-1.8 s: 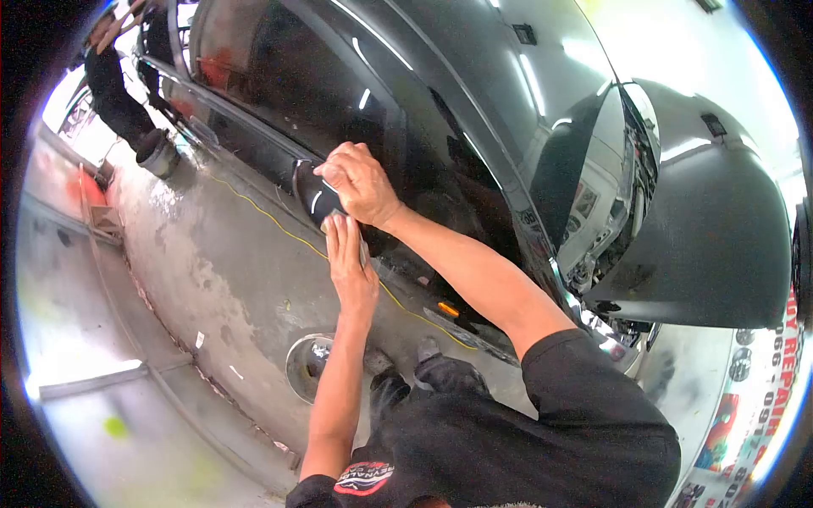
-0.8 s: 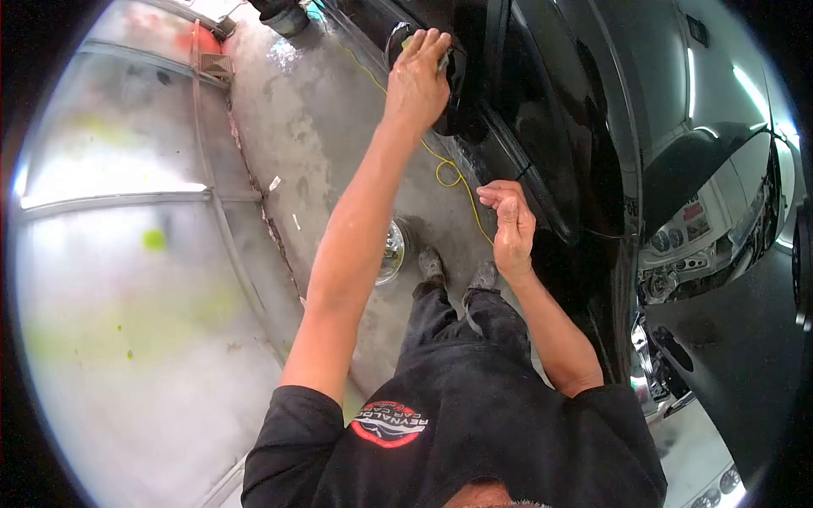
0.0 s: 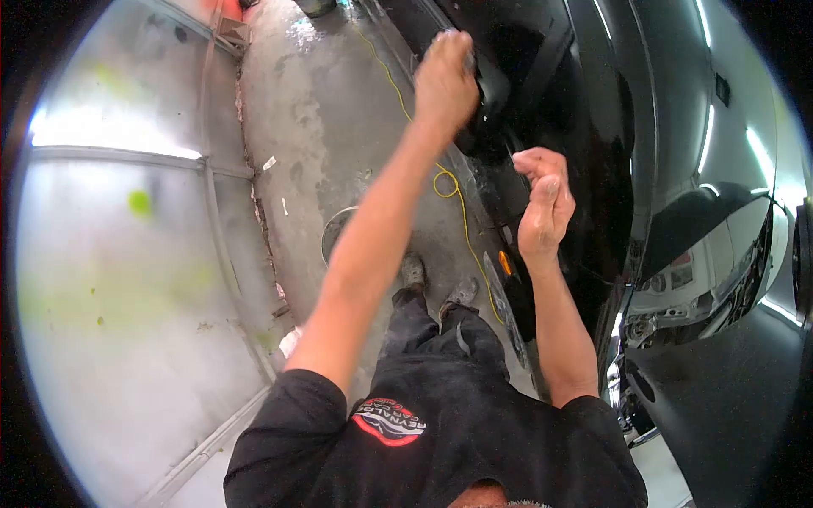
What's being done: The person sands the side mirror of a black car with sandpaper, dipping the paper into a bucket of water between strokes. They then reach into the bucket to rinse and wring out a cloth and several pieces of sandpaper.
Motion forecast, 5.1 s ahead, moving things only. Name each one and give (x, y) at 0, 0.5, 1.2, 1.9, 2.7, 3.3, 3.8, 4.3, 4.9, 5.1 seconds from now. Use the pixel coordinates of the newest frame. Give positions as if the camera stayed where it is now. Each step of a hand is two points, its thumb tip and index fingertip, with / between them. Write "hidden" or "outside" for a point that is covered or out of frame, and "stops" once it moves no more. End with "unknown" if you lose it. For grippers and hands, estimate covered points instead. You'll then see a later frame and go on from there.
folded gray and yellow sandpaper: (462, 57) (447, 121) (427, 77) (447, 52) (457, 57) (443, 55) (435, 92) (465, 127) (470, 51) (473, 98)
left hand: (465, 60)/(472, 38) (468, 139)/(455, 104) (432, 75)/(435, 65) (449, 56)/(450, 37) (461, 61)/(467, 38) (444, 52)/(449, 44) (440, 86)/(450, 76) (465, 123)/(464, 93) (471, 51)/(475, 33) (475, 123)/(492, 96)
right hand: (550, 175)/(516, 164) (465, 55)/(474, 38) (473, 54)/(480, 45) (473, 52)/(482, 39) (495, 48)/(497, 35) (496, 54)/(500, 45) (496, 60)/(499, 51) (495, 62)/(500, 55) (498, 58)/(503, 44) (496, 57)/(502, 43)

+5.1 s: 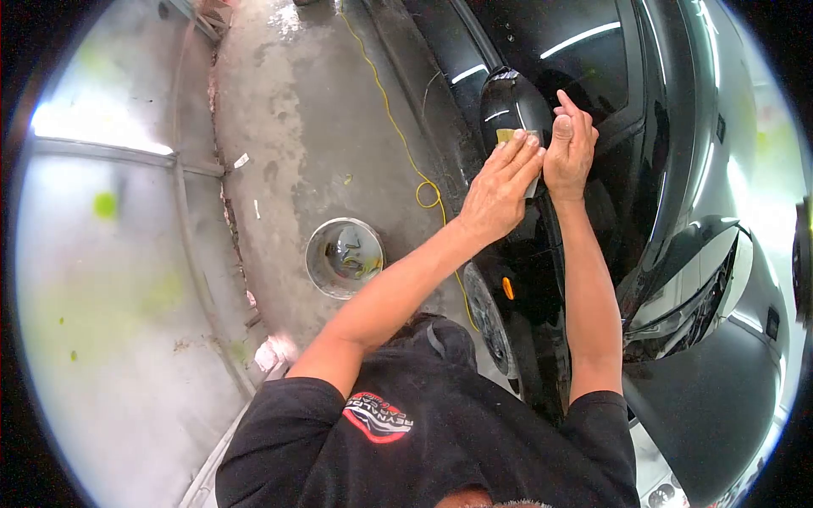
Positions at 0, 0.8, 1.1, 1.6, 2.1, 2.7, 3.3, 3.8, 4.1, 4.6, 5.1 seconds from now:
folded gray and yellow sandpaper: (520, 147) (460, 133) (460, 105) (493, 137) (488, 121) (511, 103) (492, 85) (483, 106) (483, 99) (479, 95) (412, 132)
left hand: (516, 174)/(541, 151) (473, 123)/(472, 106) (468, 105)/(475, 93) (492, 155)/(512, 130) (497, 117)/(502, 97) (513, 127)/(543, 111) (491, 88)/(501, 70) (478, 106)/(488, 100) (481, 101)/(491, 87) (474, 97)/(488, 89) (413, 125)/(430, 127)
right hand: (559, 114)/(557, 94) (552, 105)/(551, 84) (544, 102)/(544, 83) (549, 113)/(553, 98) (551, 115)/(558, 98) (565, 135)/(581, 115) (559, 123)/(577, 121) (558, 122)/(576, 123) (560, 126)/(579, 128) (562, 127)/(579, 128) (439, 151)/(478, 146)

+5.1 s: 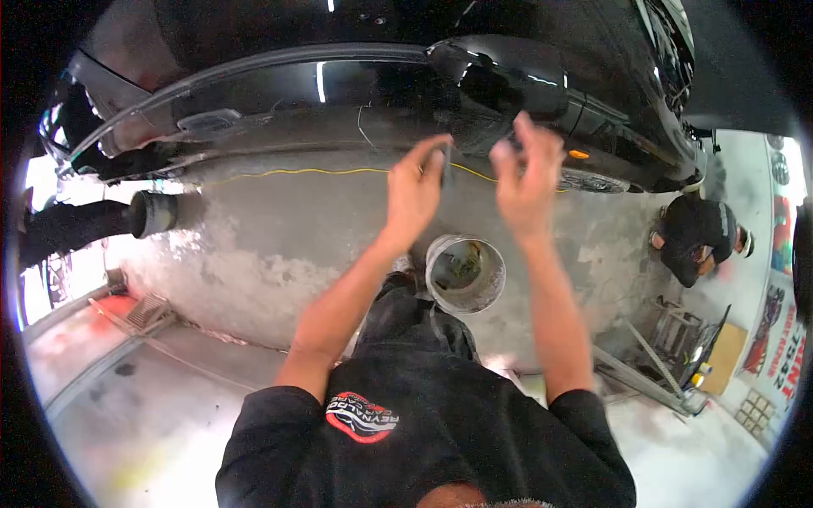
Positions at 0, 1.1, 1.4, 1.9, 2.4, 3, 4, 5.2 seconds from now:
folded gray and yellow sandpaper: (443, 163) (518, 75) (503, 51) (559, 75) (565, 109) (566, 128) (548, 113) (530, 121)
left hand: (438, 158)/(445, 142) (454, 72)/(481, 47) (442, 47)/(466, 27) (512, 48)/(526, 38) (524, 46)/(525, 37) (526, 51)/(522, 35) (513, 47)/(509, 28) (512, 47)/(498, 22)
right hand: (498, 151)/(519, 116) (517, 100)/(547, 65) (518, 76)/(541, 43) (569, 103)/(579, 70) (568, 127)/(583, 93) (566, 146)/(577, 116) (549, 120)/(547, 91) (526, 116)/(546, 109)

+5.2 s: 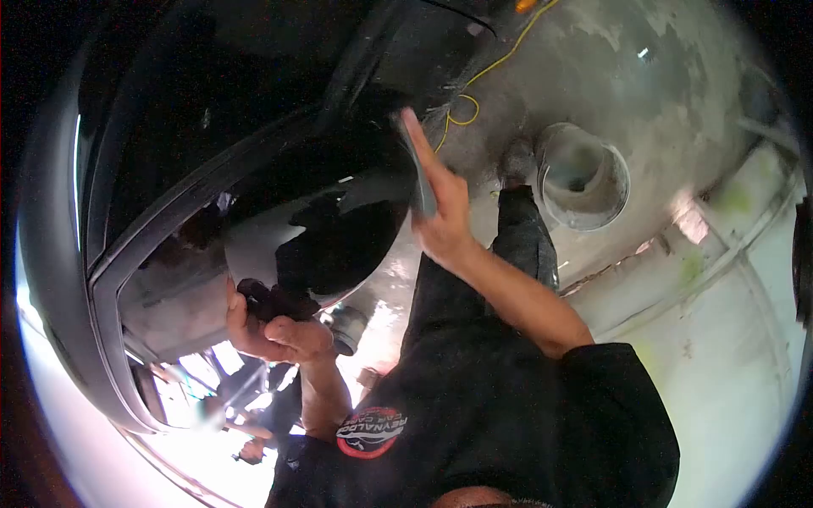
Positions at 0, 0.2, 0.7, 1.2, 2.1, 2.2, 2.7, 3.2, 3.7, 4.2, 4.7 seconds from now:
folded gray and yellow sandpaper: (419, 178) (414, 182) (436, 147) (462, 132) (449, 152) (439, 153) (436, 163) (463, 213) (461, 202) (474, 170) (453, 179)
left hand: (269, 333)/(229, 292) (281, 342)/(228, 297) (310, 297)/(249, 243) (314, 290)/(264, 236) (323, 292)/(272, 230) (331, 294)/(259, 244) (345, 289)/(274, 236) (344, 280)/(271, 230) (348, 287)/(274, 234) (333, 290)/(273, 235) (298, 285)/(257, 237)
right hand: (407, 173)/(405, 120) (419, 186)/(420, 135) (421, 184)/(445, 148) (434, 147)/(413, 151) (426, 162)/(408, 160) (420, 164)/(410, 159) (424, 162)/(416, 158) (449, 219)/(439, 204) (434, 216)/(435, 190) (433, 215)/(431, 196) (430, 210)/(428, 193)

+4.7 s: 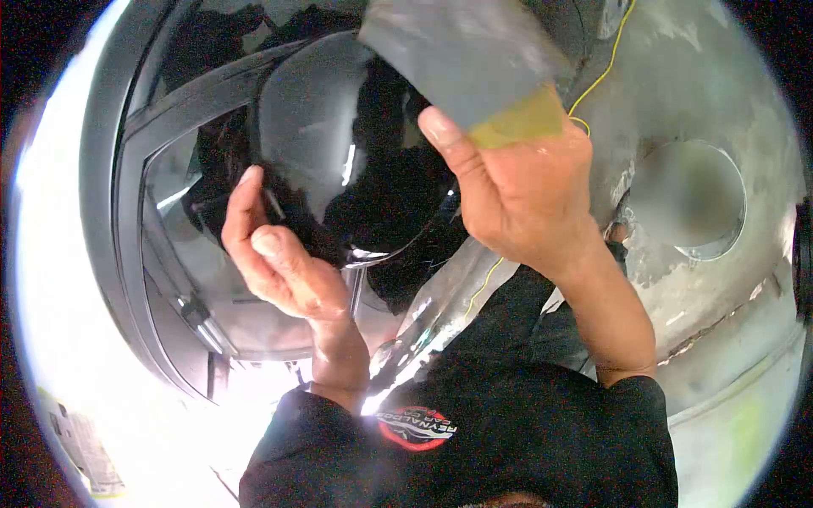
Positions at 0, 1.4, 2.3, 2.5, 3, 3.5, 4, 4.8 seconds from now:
folded gray and yellow sandpaper: (470, 66) (369, 33) (338, 94) (354, 85) (300, 96) (292, 102) (254, 134) (536, 57)
left hand: (253, 228)/(241, 178) (263, 244)/(256, 193) (273, 247)/(259, 205) (269, 248)/(257, 205) (260, 252)/(256, 205) (259, 256)/(266, 209) (269, 264)/(263, 205) (255, 251)/(240, 190)
right hand: (442, 121)/(436, 95) (376, 27)/(342, 44) (348, 84)/(327, 93) (357, 81)/(327, 91) (316, 79)/(283, 103) (291, 98)/(292, 104) (291, 108)/(246, 113) (485, 110)/(472, 108)

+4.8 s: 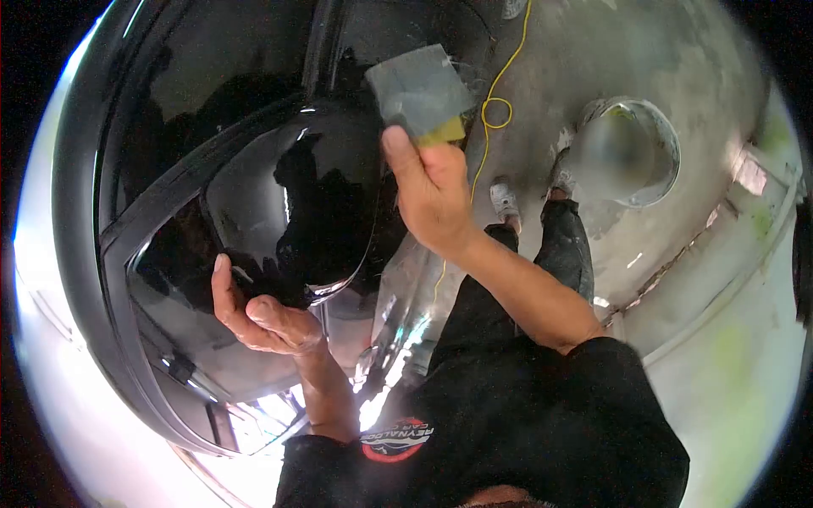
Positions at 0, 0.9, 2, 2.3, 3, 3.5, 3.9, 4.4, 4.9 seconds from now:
folded gray and yellow sandpaper: (420, 94) (432, 100) (405, 85) (412, 62) (401, 58) (395, 66) (363, 51) (428, 68) (418, 72)
left hand: (242, 311)/(214, 265) (266, 297)/(225, 248) (250, 281)/(213, 246) (238, 270)/(212, 239) (225, 295)/(206, 277) (242, 264)/(208, 258) (254, 275)/(217, 268) (250, 259)/(209, 262) (249, 266)/(213, 260)
right hand: (383, 156)/(375, 151) (401, 129)/(396, 139) (388, 130)/(397, 139) (411, 94)/(421, 102) (398, 85)/(423, 95) (375, 93)/(377, 90) (384, 76)/(392, 82) (411, 92)/(385, 66) (399, 109)/(375, 67)

